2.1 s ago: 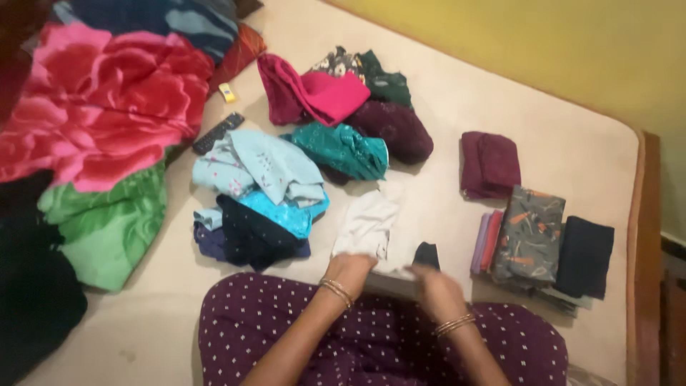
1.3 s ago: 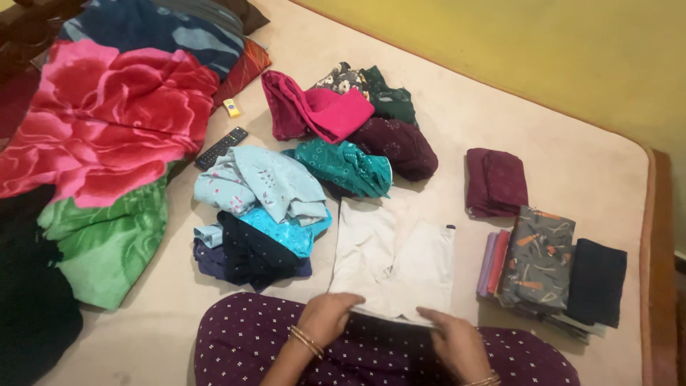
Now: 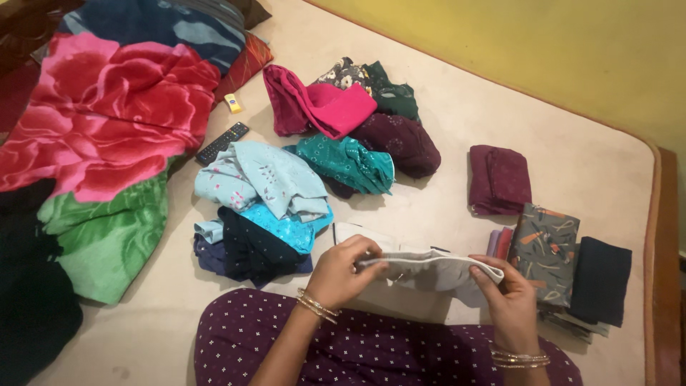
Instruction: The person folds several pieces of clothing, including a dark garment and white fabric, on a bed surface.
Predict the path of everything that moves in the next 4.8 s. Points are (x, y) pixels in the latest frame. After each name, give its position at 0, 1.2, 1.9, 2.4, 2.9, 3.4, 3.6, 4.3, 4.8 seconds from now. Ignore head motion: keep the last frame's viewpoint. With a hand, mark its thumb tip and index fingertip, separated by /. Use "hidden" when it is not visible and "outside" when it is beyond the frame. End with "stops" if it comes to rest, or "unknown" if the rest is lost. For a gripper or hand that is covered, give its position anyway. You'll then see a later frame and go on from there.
white shorts with dark trim: (418, 268) (426, 267) (421, 265) (421, 254) (422, 231) (434, 224) (426, 232) (405, 223) (410, 254)
left hand: (385, 265)/(379, 257) (418, 278)/(410, 271) (421, 277)/(406, 272) (397, 264)/(425, 240) (378, 218)/(379, 199) (390, 215)/(384, 202) (394, 227)/(385, 204) (399, 245)/(386, 224) (397, 254)/(390, 239)
right hand: (473, 271)/(474, 258) (454, 285)/(451, 272) (430, 284)/(438, 257) (435, 256)/(439, 236) (448, 213)/(456, 202) (457, 195)/(464, 185) (450, 201)/(453, 185) (449, 211)/(434, 196) (439, 220)/(445, 202)

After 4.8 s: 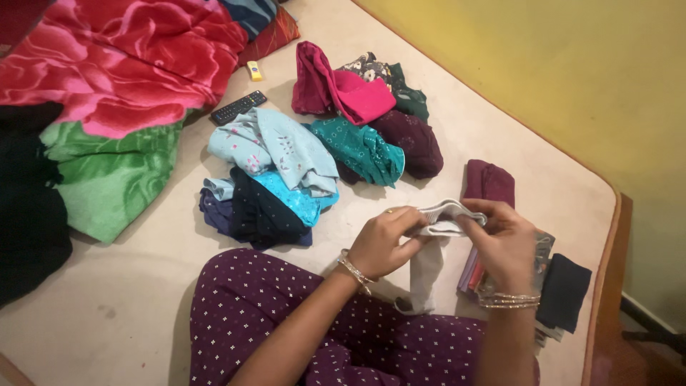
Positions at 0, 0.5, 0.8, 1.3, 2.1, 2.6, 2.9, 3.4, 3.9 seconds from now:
white shorts with dark trim: (433, 241) (432, 247) (429, 254) (431, 233) (444, 233) (443, 238) (439, 239) (450, 241) (458, 239)
left hand: (425, 238)/(421, 225) (426, 231)/(414, 221) (429, 233)/(417, 213) (430, 230)/(424, 214) (399, 238)/(401, 233) (400, 258)/(399, 255) (396, 249)/(395, 244) (415, 270)/(413, 267) (415, 236)/(420, 228)
right hand: (462, 216)/(468, 201) (481, 216)/(477, 202) (444, 228)/(467, 188) (453, 219)/(452, 201) (480, 217)/(482, 196) (478, 221)/(480, 203) (481, 224)/(478, 205) (495, 220)/(492, 200) (498, 230)/(494, 212)

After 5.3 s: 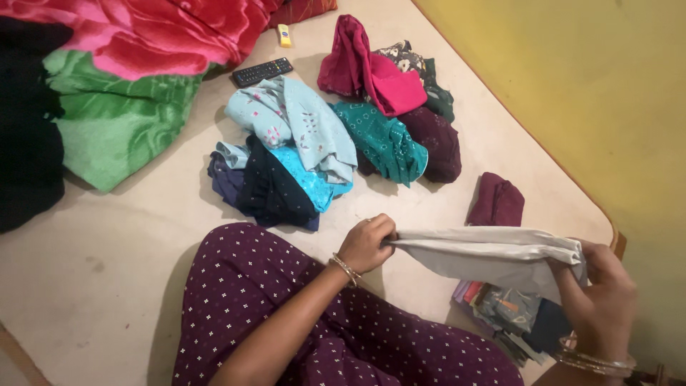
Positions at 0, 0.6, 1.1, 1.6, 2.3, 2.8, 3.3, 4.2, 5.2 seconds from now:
white shorts with dark trim: (488, 255) (465, 257) (393, 237) (397, 235) stops
left hand: (390, 245)/(390, 238) (360, 244)/(359, 240) (339, 234)/(334, 228) (342, 228)/(329, 238) (332, 231)/(338, 229) (338, 233)/(337, 229) (342, 224)/(340, 220) (334, 235)/(341, 222) (332, 231)/(332, 217)
right hand: (556, 256)/(569, 246) (562, 243)/(568, 236) (485, 213)/(493, 206) (343, 272)/(352, 267) (369, 271)/(367, 274) (371, 276)/(373, 272) (357, 274)/(365, 272) (365, 278)/(368, 273) (357, 284)/(359, 278)

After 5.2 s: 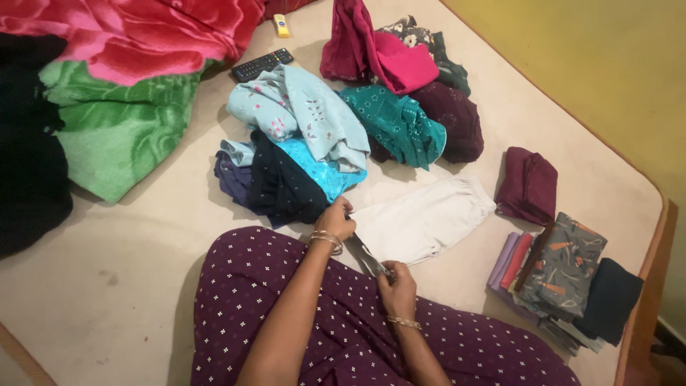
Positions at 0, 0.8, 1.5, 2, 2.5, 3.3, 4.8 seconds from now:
left hand: (349, 222)/(348, 207) (372, 228)/(377, 223) (375, 269)/(377, 221) (372, 265)/(373, 228) (386, 264)/(380, 260) (397, 265)/(386, 213) (402, 249)/(390, 212)
right hand: (380, 274)/(382, 268) (368, 274)/(366, 272) (427, 253)/(431, 250) (438, 262)/(436, 258) (419, 238)/(434, 223) (396, 230)/(413, 204) (439, 199)/(457, 181)

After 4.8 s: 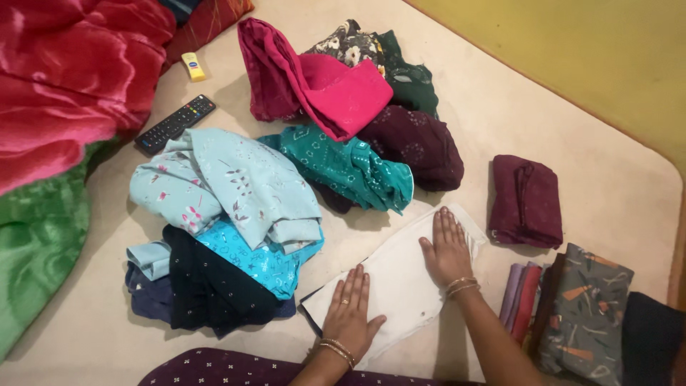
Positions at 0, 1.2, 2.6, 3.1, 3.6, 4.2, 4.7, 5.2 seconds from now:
white shorts with dark trim: (394, 281) (394, 281) (409, 289) (405, 293) (398, 299) stops
left hand: (385, 319)/(363, 273) (382, 319)/(357, 272) (328, 286)/(334, 277) (318, 304)/(325, 295) (313, 316)/(317, 299) (318, 329)/(314, 309) (321, 326)/(319, 307) (329, 322)/(324, 307)
right hand: (424, 239)/(441, 212) (429, 269)/(450, 240) (338, 339)/(357, 299) (340, 380)/(335, 344) outside/(348, 378) (347, 383)/(352, 379) (364, 361)/(361, 359) (464, 264)/(475, 261)

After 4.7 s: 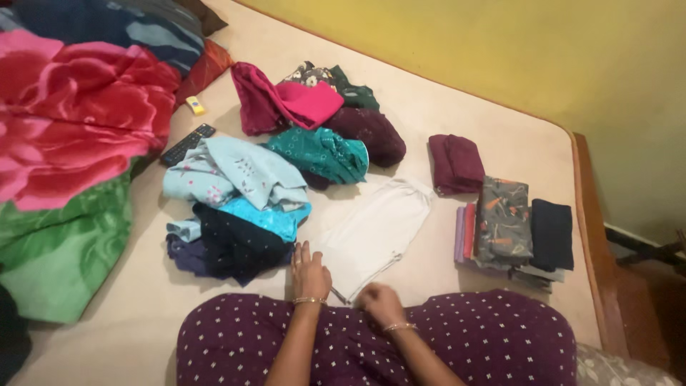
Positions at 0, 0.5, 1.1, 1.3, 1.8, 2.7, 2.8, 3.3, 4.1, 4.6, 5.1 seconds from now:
left hand: (324, 267)/(320, 255) (329, 261)/(323, 251) (329, 257)/(323, 249) (328, 256)/(322, 247) (332, 257)/(327, 248) (382, 196)/(376, 198) (381, 195)/(375, 196) (393, 216)/(395, 198) (354, 256)/(338, 229) (331, 257)/(325, 251) (341, 263)/(338, 248)
right hand: (362, 291)/(361, 293) (428, 213)/(438, 212) (419, 196)/(422, 190) (409, 215)/(409, 206) (388, 228)/(391, 222) (421, 222)/(420, 222) (422, 222)/(422, 222) (396, 220)/(402, 208) (395, 250)/(426, 233) (399, 288)/(417, 264) (396, 284)/(404, 264)

